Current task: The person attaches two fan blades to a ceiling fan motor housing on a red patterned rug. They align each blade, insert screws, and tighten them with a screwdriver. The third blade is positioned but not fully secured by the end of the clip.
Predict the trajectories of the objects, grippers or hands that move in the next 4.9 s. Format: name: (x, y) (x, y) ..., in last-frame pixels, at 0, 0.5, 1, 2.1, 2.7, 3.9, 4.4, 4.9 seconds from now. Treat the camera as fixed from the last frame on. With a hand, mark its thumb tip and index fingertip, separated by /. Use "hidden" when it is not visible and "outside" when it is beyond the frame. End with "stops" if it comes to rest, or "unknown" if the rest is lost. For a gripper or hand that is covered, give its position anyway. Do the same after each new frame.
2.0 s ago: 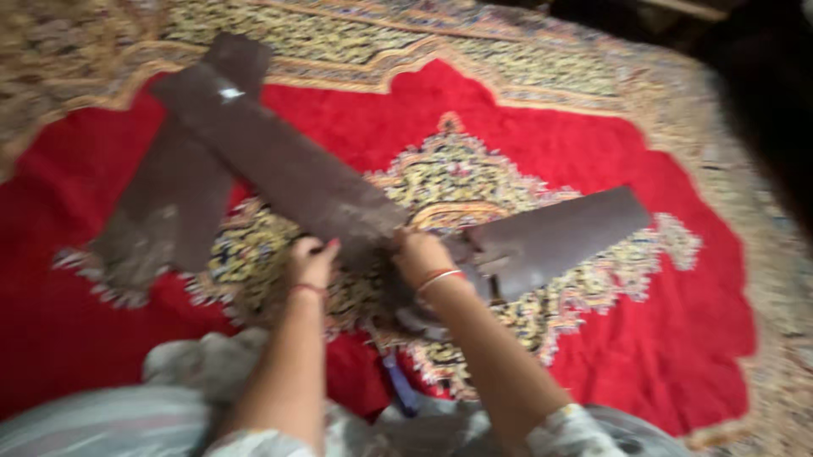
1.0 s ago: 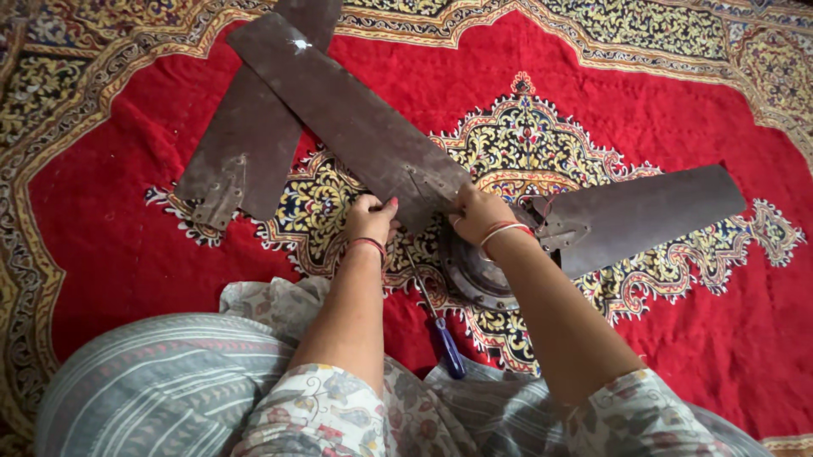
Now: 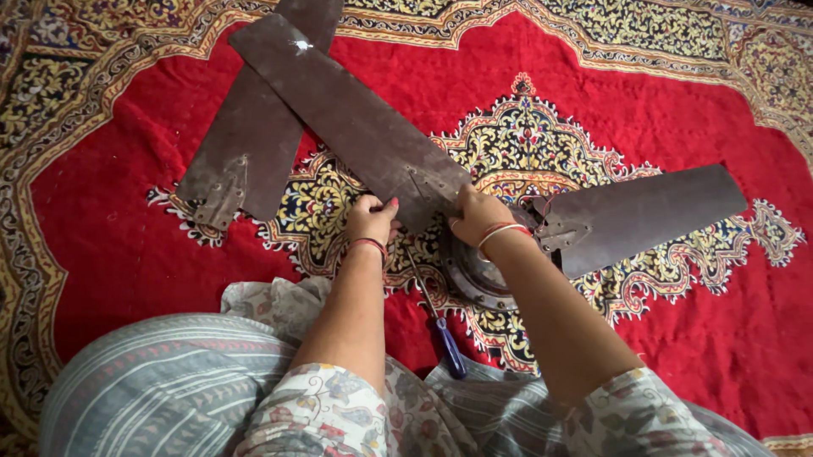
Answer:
brown fan blade with white mark: (348, 122) (349, 121) (347, 120) (353, 115) (398, 127) stops
left hand: (397, 201)/(387, 210) (397, 200)/(387, 210) (397, 200)/(388, 209) (389, 184)/(371, 188) (722, 340)/(698, 297) (635, 317)/(610, 301) (637, 333)/(625, 320) (515, 199)/(501, 201)
right hand: (452, 220)/(462, 210) (453, 215)/(462, 212) (452, 221)/(459, 213) (475, 185)/(482, 173) (729, 103)/(715, 84) (546, 148)/(542, 143) (647, 126)/(636, 124) (520, 218)/(528, 195)

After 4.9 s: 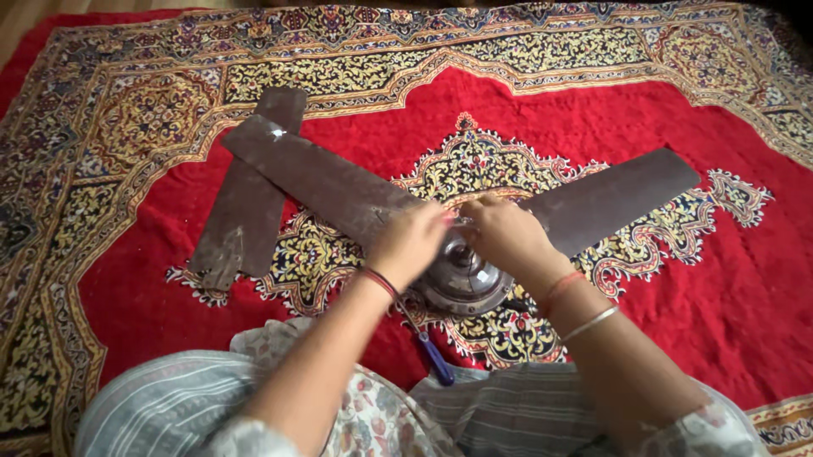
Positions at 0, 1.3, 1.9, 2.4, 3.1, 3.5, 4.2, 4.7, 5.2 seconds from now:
brown fan blade with white mark: (328, 187) (319, 168) (319, 177) (289, 187) (287, 170) (287, 170) (288, 169) (290, 170) (294, 174)
blue-handled screwdriver: (420, 334) (420, 334) (441, 351) (442, 222) (428, 195) (432, 197) (415, 186) (415, 187) (420, 192)
left hand: (450, 218)/(443, 222) (412, 220)/(398, 211) (384, 237)/(368, 221) (376, 230)/(367, 220) (380, 246)/(370, 235) (381, 247)/(370, 235) stops
right hand: (465, 234)/(468, 212) (425, 233)/(436, 209) (434, 337)/(434, 315) (456, 225)/(452, 206) (458, 201)/(445, 187) (461, 202)/(446, 187) (440, 180)/(432, 153) (434, 179)/(436, 152) (432, 176)/(432, 140)

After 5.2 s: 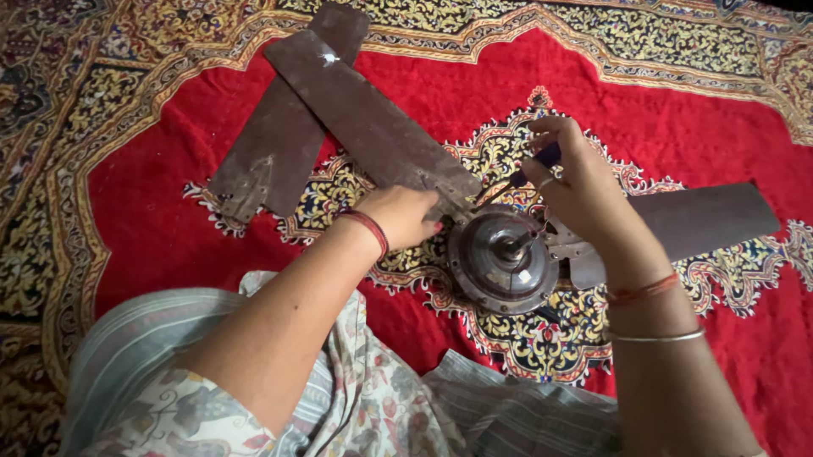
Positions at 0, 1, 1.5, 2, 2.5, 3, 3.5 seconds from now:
brown fan blade with white mark: (370, 124) (376, 120) (372, 114) (383, 117) (383, 115) (374, 120) (376, 120)
blue-handled screwdriver: (516, 180) (520, 176) (526, 163) (564, 164) (571, 149) (529, 170) (510, 180)
left hand: (436, 227)/(425, 209) (444, 216)/(436, 192) (445, 222)/(432, 204) (491, 221)/(469, 228) (497, 219)/(477, 226) (456, 215)/(446, 205) (455, 219)/(448, 202)
right hand: (521, 163)/(535, 122) (526, 167)/(540, 137) (579, 143)/(582, 148) (623, 140)/(610, 146) (615, 128)/(606, 131) (542, 144)/(550, 141) (525, 150)/(531, 150)

